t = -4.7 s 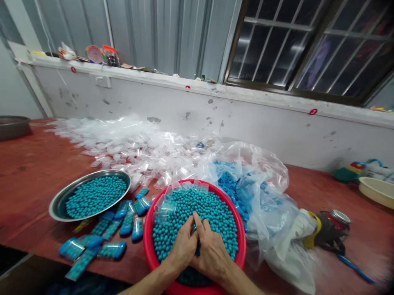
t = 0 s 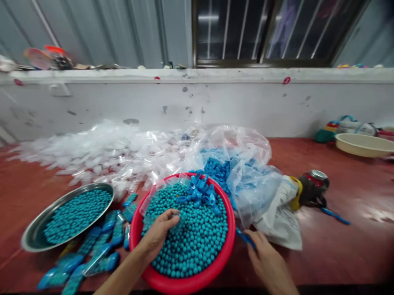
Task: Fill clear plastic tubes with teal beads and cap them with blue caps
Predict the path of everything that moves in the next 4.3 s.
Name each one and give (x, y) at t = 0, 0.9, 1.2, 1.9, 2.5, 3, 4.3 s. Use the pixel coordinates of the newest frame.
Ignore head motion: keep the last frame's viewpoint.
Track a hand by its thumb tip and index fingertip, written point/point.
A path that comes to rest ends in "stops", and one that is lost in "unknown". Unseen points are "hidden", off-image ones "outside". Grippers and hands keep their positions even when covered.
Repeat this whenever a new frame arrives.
clear tube of teal beads: (174, 225) (182, 230) (182, 229) (184, 227) (184, 231) (186, 231) (97, 244)
blue cap: (247, 239) (188, 210) (192, 211) (185, 216) (186, 222) (181, 217) (84, 252)
left hand: (181, 217)/(180, 215) (180, 224)/(182, 221) (181, 224)/(182, 221) (181, 224)/(183, 213) (182, 226)/(185, 218) (180, 224)/(182, 211) (154, 228)/(163, 223)
right hand: (250, 242)/(243, 230) (186, 214)/(180, 208) (189, 218)/(185, 203) (183, 219)/(178, 218) (190, 224)/(183, 216) (176, 248)/(177, 211) (196, 224)/(194, 212)

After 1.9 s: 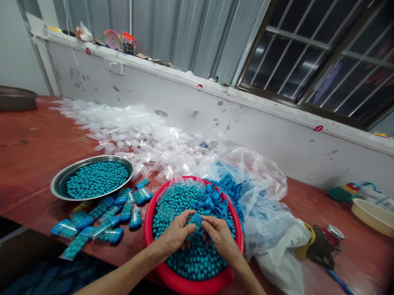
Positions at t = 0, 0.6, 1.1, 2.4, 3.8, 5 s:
clear tube of teal beads: (191, 229) (191, 233) (193, 233) (112, 212) stops
blue cap: (196, 219) (197, 225) (193, 218) (102, 214) stops
left hand: (198, 225)/(199, 215) (200, 227)/(201, 221) (200, 225)/(201, 213) (168, 218)/(174, 217) (191, 219)/(194, 216) (200, 223)/(200, 219)
right hand: (201, 221)/(194, 218) (207, 228)/(201, 218) (187, 246)/(194, 211) (207, 231)/(206, 219) (200, 221)/(191, 216) (221, 210)/(216, 209)

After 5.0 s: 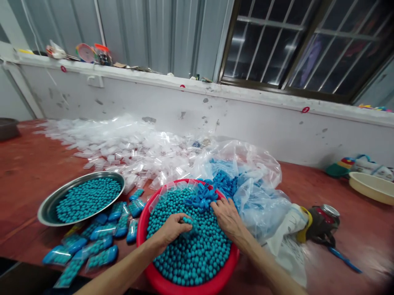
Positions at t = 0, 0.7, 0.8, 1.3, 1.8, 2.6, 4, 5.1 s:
clear tube of teal beads: (187, 225) (183, 228) (182, 228) (183, 232) (183, 232) (187, 236) hidden (112, 240)
blue cap: hidden (187, 216) (186, 217) (186, 222) (187, 222) (191, 223) hidden (122, 233)
left hand: (193, 228)/(193, 223) (187, 222)/(185, 210) (187, 222)/(185, 210) (186, 225)/(187, 215) (186, 225)/(186, 218) (189, 232)/(190, 214) (151, 209)/(162, 205) (187, 228)/(187, 228)
right hand: (214, 210)/(209, 209) (191, 218)/(191, 223) (191, 218)/(190, 224) (191, 225)/(191, 233) (194, 225)/(190, 210) (190, 229)/(187, 221) (187, 243)/(182, 230) (202, 222)/(196, 220)

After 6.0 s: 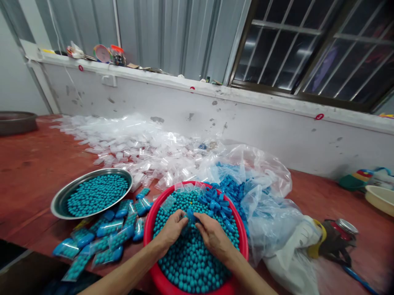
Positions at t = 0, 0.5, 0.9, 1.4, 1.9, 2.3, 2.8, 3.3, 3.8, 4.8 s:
clear tube of teal beads: (185, 226) (189, 228) (190, 232) (191, 236) (189, 237) (191, 234) (195, 241) (144, 218) hidden hidden
blue cap: (190, 216) (193, 218) (194, 220) (195, 223) (193, 225) (194, 224) (195, 225) (150, 213) hidden hidden
clear tube of teal beads: hidden hidden hidden hidden hidden hidden hidden hidden (167, 204) (193, 222)
left hand: (192, 218)/(188, 221) (196, 224)/(194, 211) (197, 226)/(196, 213) (197, 233)/(198, 215) (195, 232)/(197, 221) (196, 230)/(197, 215) (197, 229)/(200, 221) (149, 216)/(154, 205) (154, 208)/(163, 198) unknown
right hand: (198, 224)/(191, 217) (199, 220)/(195, 221) (200, 224)/(194, 225) (201, 228)/(196, 227) (201, 231)/(194, 232) (206, 224)/(201, 207) (188, 248)/(192, 219) (193, 242)/(190, 220) (168, 210)/(166, 199) (201, 218)/(199, 218)

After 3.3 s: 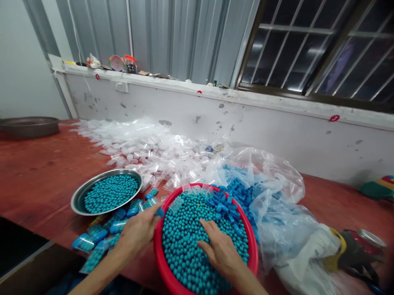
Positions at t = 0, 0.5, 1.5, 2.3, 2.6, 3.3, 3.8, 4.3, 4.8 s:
clear tube of teal beads: hidden (175, 204) (201, 224) (189, 231) (192, 228) (199, 222) (200, 228) (202, 235) (197, 232)
blue cap: hidden hidden hidden hidden hidden (211, 202) (207, 218) (209, 228) (202, 221)
left hand: (159, 215)/(164, 205) (164, 208)/(172, 198) unknown
right hand: (201, 244)/(198, 221) (176, 210)/(175, 200) (209, 220)/(207, 220) (205, 209)/(202, 211) (206, 212)/(202, 213) (211, 208)/(205, 208) (209, 215)/(205, 218) (209, 223)/(214, 230) (204, 219)/(207, 227)

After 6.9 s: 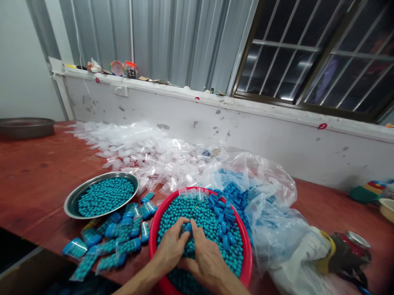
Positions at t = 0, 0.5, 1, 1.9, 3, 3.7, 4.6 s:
clear tube of teal beads: hidden hidden (191, 199) (199, 232) (195, 228) (196, 231) (191, 240)
blue cap: hidden hidden hidden hidden (212, 225) (201, 221) (196, 230)
left hand: (188, 230)/(192, 223) (170, 201)/(180, 191) (186, 203)/(191, 205) (210, 233)/(206, 237) (200, 222)/(196, 227) (201, 223)/(200, 225) (200, 233)/(201, 227)
right hand: (182, 260)/(190, 224) (203, 239)/(199, 228) (224, 254)/(221, 242) (223, 229)/(218, 229) (220, 230)/(212, 225) (209, 221)/(202, 218) (208, 229)/(205, 219)

